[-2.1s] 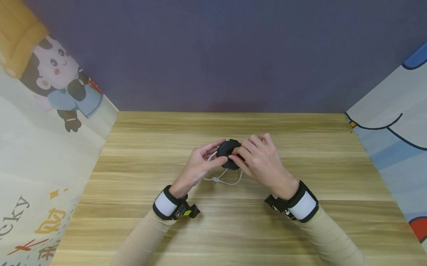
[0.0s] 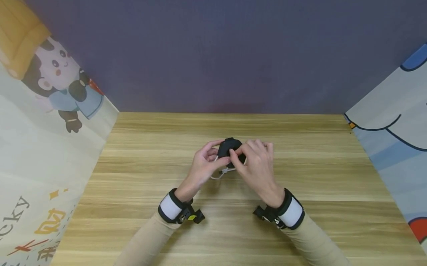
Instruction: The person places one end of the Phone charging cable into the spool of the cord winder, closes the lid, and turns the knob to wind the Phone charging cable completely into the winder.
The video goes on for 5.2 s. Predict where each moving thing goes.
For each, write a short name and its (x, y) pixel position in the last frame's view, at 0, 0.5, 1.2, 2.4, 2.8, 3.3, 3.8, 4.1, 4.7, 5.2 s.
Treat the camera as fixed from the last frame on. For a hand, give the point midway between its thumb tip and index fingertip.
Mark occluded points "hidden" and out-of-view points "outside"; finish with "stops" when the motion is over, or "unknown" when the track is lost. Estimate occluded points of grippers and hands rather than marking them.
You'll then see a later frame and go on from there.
black cord winder: (232, 152) (228, 154) (230, 158) (230, 157) (231, 156) (232, 153) (234, 153) (234, 153) (228, 162) (227, 166)
white phone charging cable: (222, 174) (219, 174) (215, 175) (215, 180) (216, 177) (219, 176) (221, 175) (221, 176) (211, 184) (208, 186)
left hand: (229, 150) (227, 150) (229, 152) (230, 152) (229, 151) (229, 150) (231, 149) (231, 149) (226, 156) (226, 160)
right hand: (236, 153) (235, 152) (236, 160) (235, 158) (237, 156) (237, 155) (239, 155) (239, 155) (231, 161) (231, 171)

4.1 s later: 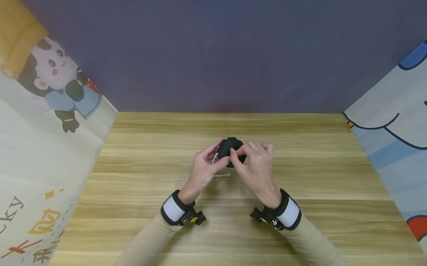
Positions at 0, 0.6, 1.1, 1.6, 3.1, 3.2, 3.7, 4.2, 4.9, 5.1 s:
black cord winder: (232, 152) (225, 161) (225, 166) (226, 169) (226, 168) (226, 168) (226, 165) (227, 162) stops
white phone charging cable: (218, 175) (208, 184) (205, 186) (205, 187) (205, 188) (205, 188) (207, 186) (208, 185) (208, 169) (208, 169)
left hand: (228, 148) (223, 155) (223, 159) (225, 162) (225, 161) (225, 161) (224, 159) stops
right hand: (236, 155) (229, 160) (228, 171) (233, 168) (230, 169) (230, 169) (231, 166) (232, 164) stops

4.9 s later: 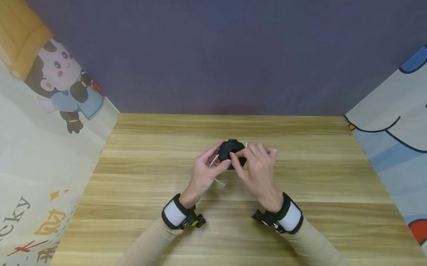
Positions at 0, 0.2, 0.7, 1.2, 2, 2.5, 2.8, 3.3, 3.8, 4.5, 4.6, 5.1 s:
black cord winder: (232, 154) (233, 155) (232, 156) (230, 157) (231, 164) (231, 165) (232, 163) (231, 160) (233, 158) stops

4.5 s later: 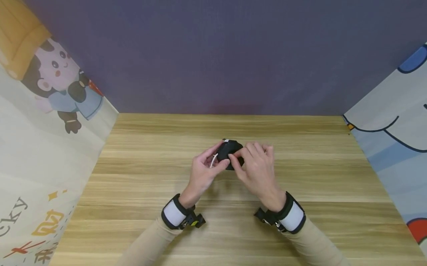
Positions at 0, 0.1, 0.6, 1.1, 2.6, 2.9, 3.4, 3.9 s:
black cord winder: (231, 154) (231, 155) (232, 155) (229, 156) (231, 172) (231, 170) (229, 164) (229, 161)
left hand: (227, 151) (227, 152) (227, 152) (225, 152) (230, 165) (230, 164) (227, 159) (225, 156)
right hand: (236, 156) (236, 156) (236, 157) (235, 157) (234, 174) (234, 170) (234, 165) (235, 160)

